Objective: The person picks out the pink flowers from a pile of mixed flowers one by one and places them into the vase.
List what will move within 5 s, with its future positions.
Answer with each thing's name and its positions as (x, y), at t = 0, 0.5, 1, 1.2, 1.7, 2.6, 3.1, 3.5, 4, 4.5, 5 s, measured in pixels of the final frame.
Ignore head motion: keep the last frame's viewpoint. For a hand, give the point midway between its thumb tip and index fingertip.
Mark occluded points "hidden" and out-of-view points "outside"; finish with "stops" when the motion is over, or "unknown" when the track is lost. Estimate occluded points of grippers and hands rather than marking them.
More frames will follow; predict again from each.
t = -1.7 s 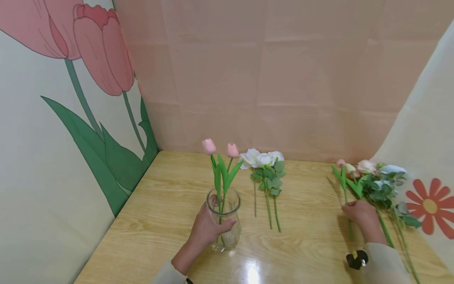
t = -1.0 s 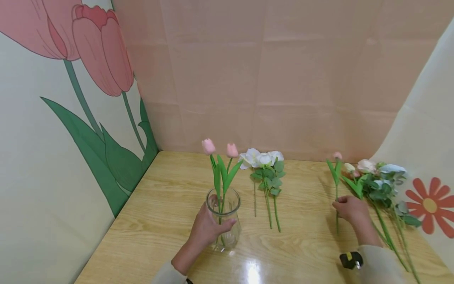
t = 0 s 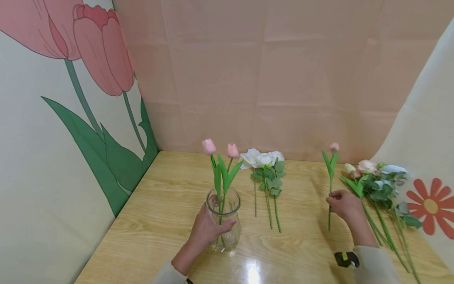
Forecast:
pink tulip: (331, 180) (327, 177) (326, 175) (325, 174) (321, 174) (314, 171) (311, 170) (310, 169) (305, 168) (302, 167) (299, 165)
right hand: (342, 196) (338, 194) (337, 193) (335, 193) (333, 193) (325, 192) (322, 192) (320, 192) (314, 191) (309, 191) (306, 190)

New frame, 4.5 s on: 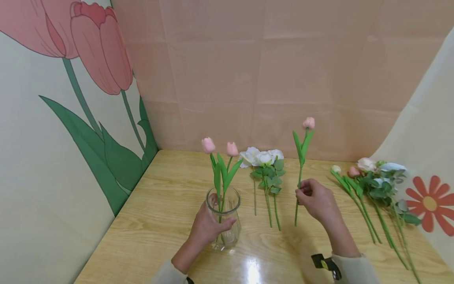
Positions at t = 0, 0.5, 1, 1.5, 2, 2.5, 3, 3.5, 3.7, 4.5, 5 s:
pink tulip: (302, 166) (299, 164) (295, 163) (294, 162) (291, 160) (288, 159) (286, 158) (283, 156) (281, 156) (275, 152) (272, 150)
right hand: (309, 189) (306, 188) (302, 188) (299, 186) (295, 184) (293, 184) (291, 183) (287, 181) (286, 181) (280, 179) (276, 177)

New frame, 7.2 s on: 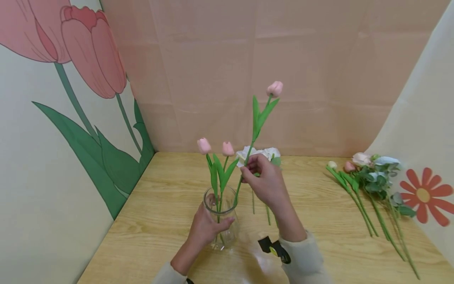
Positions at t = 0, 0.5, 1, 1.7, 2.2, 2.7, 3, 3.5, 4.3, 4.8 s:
pink tulip: (254, 140) (250, 141) (243, 148) (234, 156) (231, 161) (233, 163) (233, 164) (232, 168) (226, 190) (230, 189)
right hand: (255, 168) (252, 168) (248, 175) (242, 183) (240, 187) (240, 189) (240, 191) (239, 193) stops

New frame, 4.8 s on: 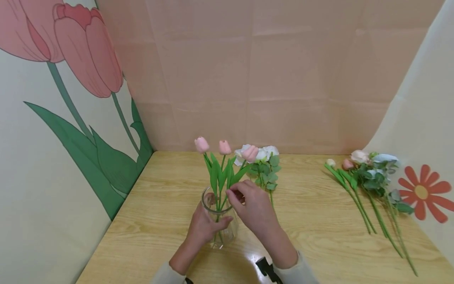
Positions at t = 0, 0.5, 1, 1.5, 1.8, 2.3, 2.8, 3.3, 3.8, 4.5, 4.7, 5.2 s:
right hand: (240, 194) (254, 192) (270, 190) (282, 191) (287, 190) (299, 191) (309, 192) (315, 192) (320, 192) (329, 193) (332, 193) (334, 194)

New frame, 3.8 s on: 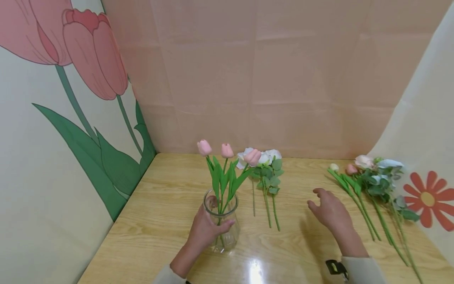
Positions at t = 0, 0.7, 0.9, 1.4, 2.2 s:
right hand: (323, 197) (332, 198) (335, 198) (338, 198) (347, 200)

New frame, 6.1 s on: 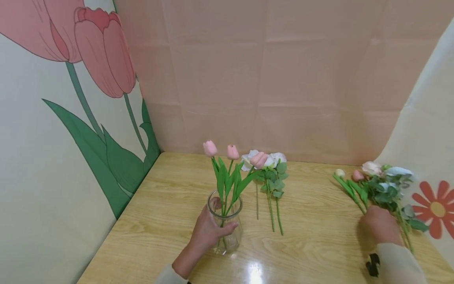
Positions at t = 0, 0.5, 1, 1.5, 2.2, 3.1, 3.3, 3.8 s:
white tulip: (358, 202) (358, 201) (356, 196) (345, 194) (328, 192) (310, 192) (308, 192) (301, 192)
right hand: (378, 224) (377, 221) (374, 217) (364, 212) (347, 209) (328, 208) (325, 208) (320, 208)

